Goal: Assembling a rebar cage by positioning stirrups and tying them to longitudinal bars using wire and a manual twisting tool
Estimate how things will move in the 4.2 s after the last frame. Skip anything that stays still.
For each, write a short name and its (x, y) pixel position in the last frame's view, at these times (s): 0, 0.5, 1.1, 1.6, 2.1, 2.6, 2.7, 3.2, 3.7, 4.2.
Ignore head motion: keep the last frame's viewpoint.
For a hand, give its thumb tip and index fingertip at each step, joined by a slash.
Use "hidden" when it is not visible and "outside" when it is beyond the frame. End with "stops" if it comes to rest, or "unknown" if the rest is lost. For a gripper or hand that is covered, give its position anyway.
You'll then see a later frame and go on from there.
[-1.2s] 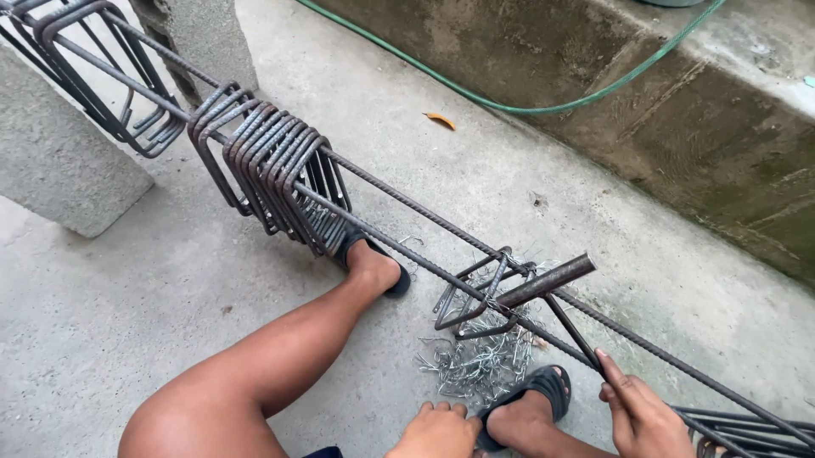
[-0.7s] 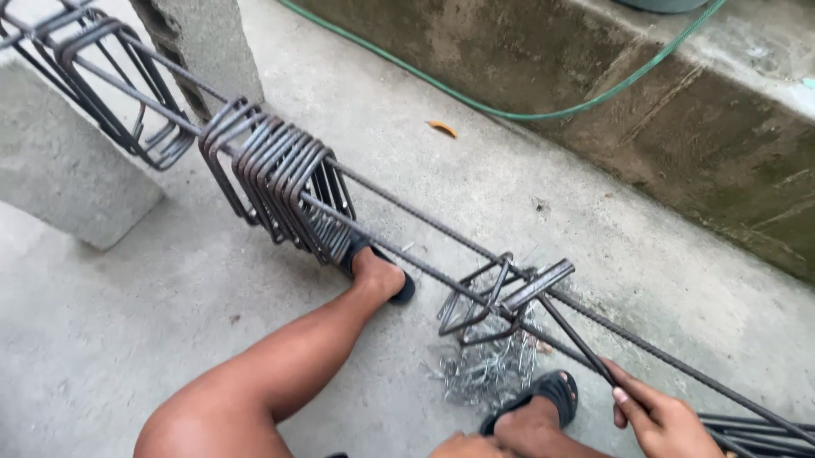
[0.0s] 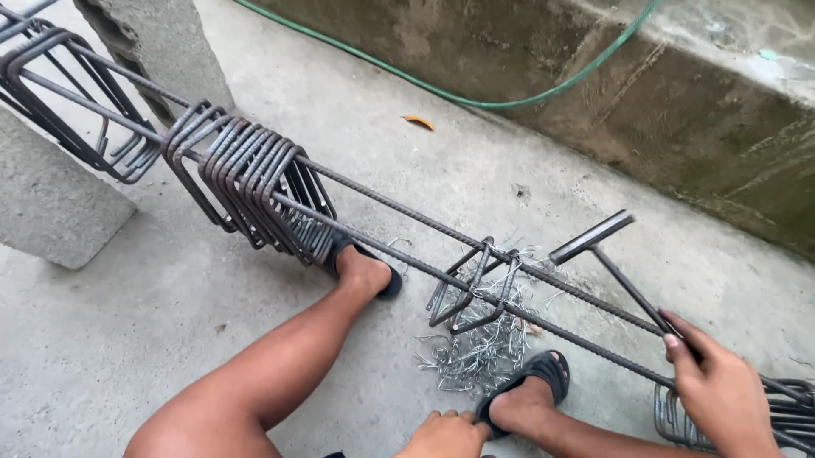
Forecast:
T-shaped steel pipe tool: (618, 276) (599, 304) (562, 322) (558, 324) (589, 328) (512, 341) (535, 342) (538, 348) (527, 336) (529, 316)
left hand: (358, 240)/(372, 231) (361, 243)/(372, 233) (373, 246)/(386, 238) (367, 244)/(377, 236) (388, 262)/(396, 266) (384, 260)/(389, 264) (383, 260)/(387, 264) (381, 256)/(382, 259) (382, 260)/(384, 264) (386, 262)/(390, 265)
right hand: (676, 352)/(671, 324) (648, 375)/(649, 345) (602, 385)/(603, 351) (597, 389)/(596, 354) (605, 403)/(608, 379) (562, 410)/(561, 391) (581, 409)/(576, 391) (582, 417)/(571, 400) (567, 407)/(567, 383) (580, 384)/(570, 356)

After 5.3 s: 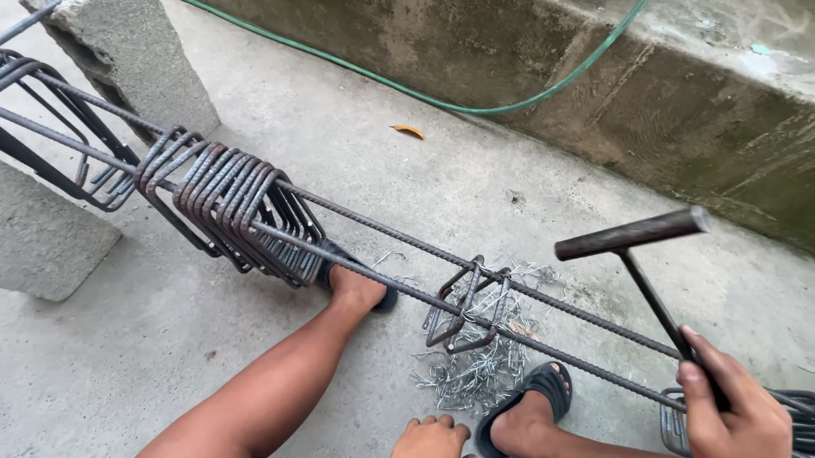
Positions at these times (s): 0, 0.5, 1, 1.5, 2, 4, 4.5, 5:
T-shaped steel pipe tool: (644, 286) (537, 329) (564, 322) (570, 336) (571, 336) hidden hidden (789, 340)
left hand: (377, 267)/(380, 269) (375, 259)/(377, 263) (372, 255)/(373, 261) (367, 254)/(367, 262) (361, 252)/(362, 262) (471, 406)/(466, 386) (453, 380)/(454, 376) (463, 371)/(460, 370)
right hand: (683, 378)/(686, 339) (619, 406)/(594, 364) (613, 401)/(606, 365) (601, 416)/(599, 382) (598, 416)/(593, 382) unknown

